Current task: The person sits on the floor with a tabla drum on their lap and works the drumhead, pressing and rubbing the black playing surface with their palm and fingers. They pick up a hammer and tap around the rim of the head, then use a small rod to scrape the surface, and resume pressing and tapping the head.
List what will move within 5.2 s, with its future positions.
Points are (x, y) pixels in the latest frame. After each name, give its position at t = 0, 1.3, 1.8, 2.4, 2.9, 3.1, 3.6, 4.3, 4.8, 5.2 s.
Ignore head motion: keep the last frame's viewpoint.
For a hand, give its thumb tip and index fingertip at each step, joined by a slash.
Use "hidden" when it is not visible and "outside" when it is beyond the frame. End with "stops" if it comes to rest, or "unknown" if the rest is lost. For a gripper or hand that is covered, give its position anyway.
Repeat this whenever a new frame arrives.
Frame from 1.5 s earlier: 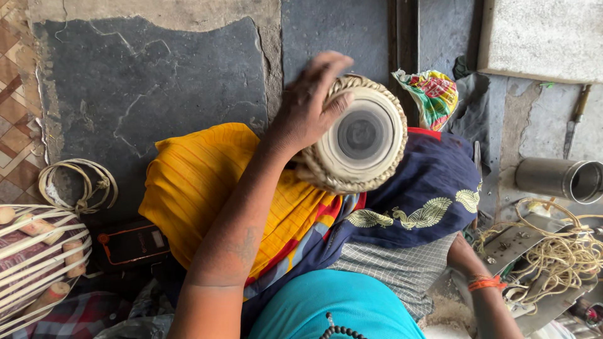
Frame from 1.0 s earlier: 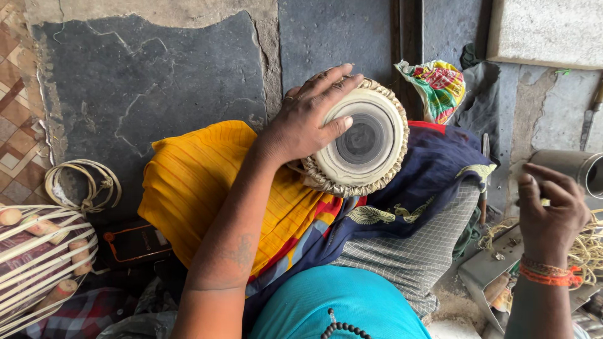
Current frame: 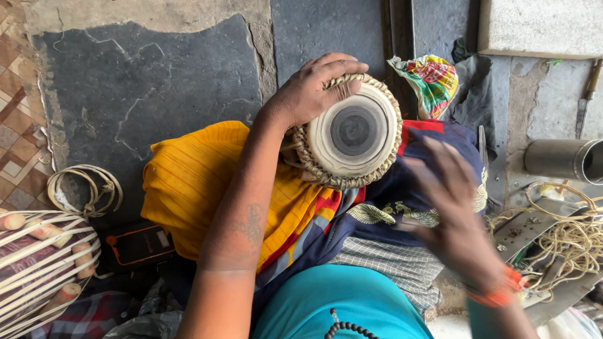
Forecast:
small tabla drum with braided rim: (349, 132) (341, 129) (345, 135) (345, 134) (342, 128) (343, 129) (340, 132) (335, 131) (340, 130) (340, 127)
left hand: (362, 89)/(364, 69) (330, 71)/(320, 62) (351, 74)/(357, 75) (343, 72)/(346, 73) (343, 65)/(339, 59) (346, 68)/(350, 68) (343, 72)/(347, 72) (335, 72)/(328, 69) (343, 73)/(351, 70) (326, 72)/(320, 62)
right hand: (400, 223)/(413, 163) (350, 170)/(363, 118) (345, 178)/(352, 133) (336, 178)/(344, 133) (347, 157)/(358, 107) (338, 175)/(344, 127) (334, 181)/(341, 136) (337, 177)/(347, 128) (342, 173)/(347, 130) (343, 173)/(350, 125)

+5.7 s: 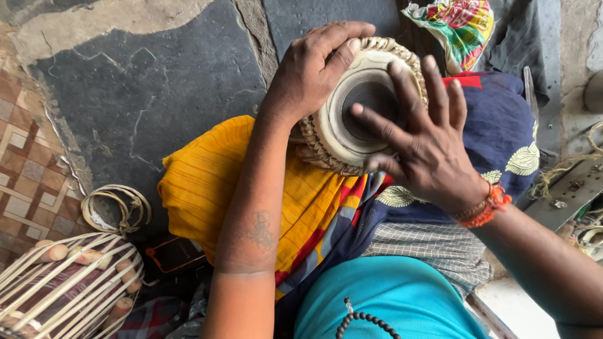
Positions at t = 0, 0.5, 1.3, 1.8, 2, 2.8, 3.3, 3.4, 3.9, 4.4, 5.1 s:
small tabla drum with braided rim: (363, 107) (361, 112) (356, 114) (359, 109) (358, 108) (355, 118) (359, 114) (360, 115) (357, 113) (355, 115) (365, 120)
left hand: (354, 42)/(366, 28) (351, 49)/(364, 31) (345, 49)/(343, 26) (348, 43)/(357, 30) (344, 38)/(354, 28) (342, 46)/(344, 21) (346, 43)/(356, 34) (345, 45)/(355, 35) (324, 52)/(327, 41) (343, 45)/(351, 39) (338, 49)/(327, 35)
right hand: (371, 168)/(362, 114) (368, 170)/(368, 116) (378, 135)/(384, 82) (366, 164)/(367, 110) (362, 175)/(362, 116) (364, 177)/(359, 120) (363, 171)/(368, 112) (358, 177)/(361, 118) (361, 167)/(366, 110) (359, 177)/(353, 123) (368, 184)/(360, 129)

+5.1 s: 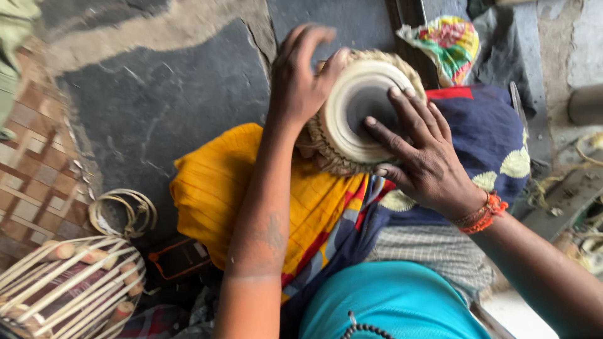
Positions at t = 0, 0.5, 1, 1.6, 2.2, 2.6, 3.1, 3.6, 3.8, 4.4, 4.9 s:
small tabla drum with braided rim: (366, 113) (359, 115) (355, 116) (362, 108) (370, 114) (368, 110) (370, 92) (376, 108) (380, 102) (401, 103) (427, 94)
left hand: (340, 51)/(331, 40) (352, 53)/(360, 47) (335, 52)/(343, 47) (310, 79)/(307, 86) (343, 63)/(345, 42) (328, 73)/(319, 72) (318, 93)/(298, 96) (323, 80)/(333, 59) (313, 83)/(327, 71) (346, 77)/(346, 64) (364, 67)/(370, 57)
right hand: (369, 170)/(361, 120) (368, 157)/(369, 107) (357, 165)/(361, 113) (360, 155)/(364, 108) (365, 181)/(381, 120) (366, 179)/(363, 131) (367, 168)/(379, 108) (391, 101)/(382, 57) (347, 110)/(332, 87) (379, 89)/(365, 57) (387, 125)/(371, 95)

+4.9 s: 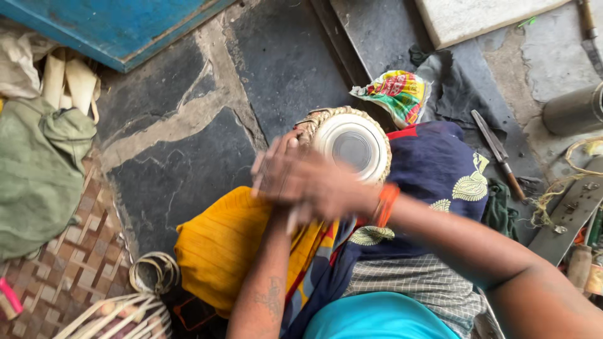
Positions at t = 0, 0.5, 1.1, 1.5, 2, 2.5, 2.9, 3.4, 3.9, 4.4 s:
small tabla drum with braided rim: (347, 151) (318, 169) (324, 163) (318, 173) (316, 170) (306, 162) (312, 169) (303, 170) (315, 174) (310, 171)
dark green rag: (500, 212) (500, 212) (500, 212) (500, 212) (500, 212) (500, 212) (509, 191) (495, 193) hidden hidden
left hand: (287, 143)/(296, 132) (266, 165)/(272, 156) (320, 160)/(292, 138) (342, 156)/(330, 114) (320, 146)/(302, 108) (325, 146)/(308, 112) (353, 163)/(344, 125) (339, 148)/(335, 107) (325, 150)/(311, 116) (283, 140)/(294, 130)
right hand: (325, 180)/(304, 159) (518, 116)/(526, 94) (548, 124)/(552, 116) outside (591, 164)/outside (498, 207)/(517, 187) (490, 195)/(509, 193) (471, 189)/(486, 190) (470, 191)/(475, 187) (465, 193)/(476, 184)

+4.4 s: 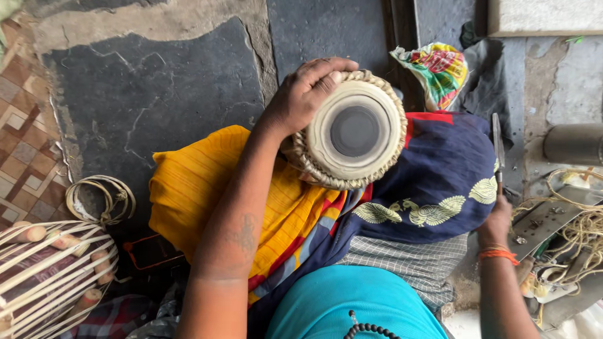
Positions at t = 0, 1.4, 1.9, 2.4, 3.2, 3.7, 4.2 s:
small tabla drum with braided rim: (351, 131) (347, 128) (348, 126) (350, 130) (348, 125) (351, 133) (344, 118)
navy and yellow patterned cloth: (325, 207) (325, 207) (325, 207) (325, 207) (325, 207) (325, 207) (345, 182)
left hand: (333, 82)/(346, 73) (332, 79)/(343, 69) (410, 155)/(415, 106) (398, 115)/(391, 64) (394, 149)/(413, 96) (385, 129)/(378, 74) (382, 130)/(396, 79)
right hand: (475, 193)/(486, 187) (459, 199)/(469, 194) (490, 200)/(503, 205) (478, 205)/(478, 205) (472, 203)/(477, 207) (480, 195)/(494, 172) (485, 165)/(489, 175)

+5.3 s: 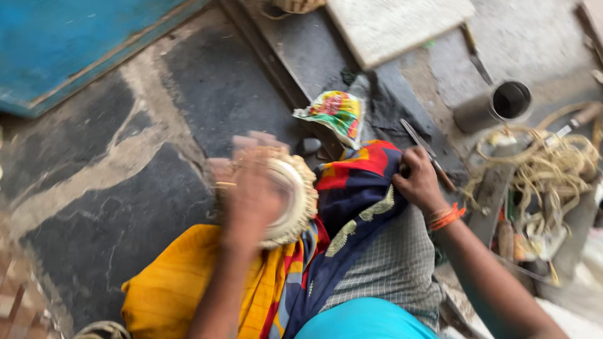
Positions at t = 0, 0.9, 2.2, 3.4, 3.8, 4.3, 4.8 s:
small tabla drum with braided rim: (266, 198) (269, 189) (272, 188) (270, 183) (276, 197) (275, 184) (273, 169)
navy and yellow patterned cloth: (294, 259) (301, 246) stops
left hand: (296, 194)/(269, 152) (310, 196)/(288, 150) (303, 184)/(278, 149) (290, 220)/(225, 169) (295, 242)/(224, 189) (290, 229)/(231, 174) (293, 221)/(232, 159)
right hand: (400, 175)/(404, 162) (306, 141)/(309, 122) (511, 269)/(550, 234) (262, 179)/(256, 156) (259, 166)/(253, 143) (271, 144)/(262, 126) (277, 172)/(269, 158)

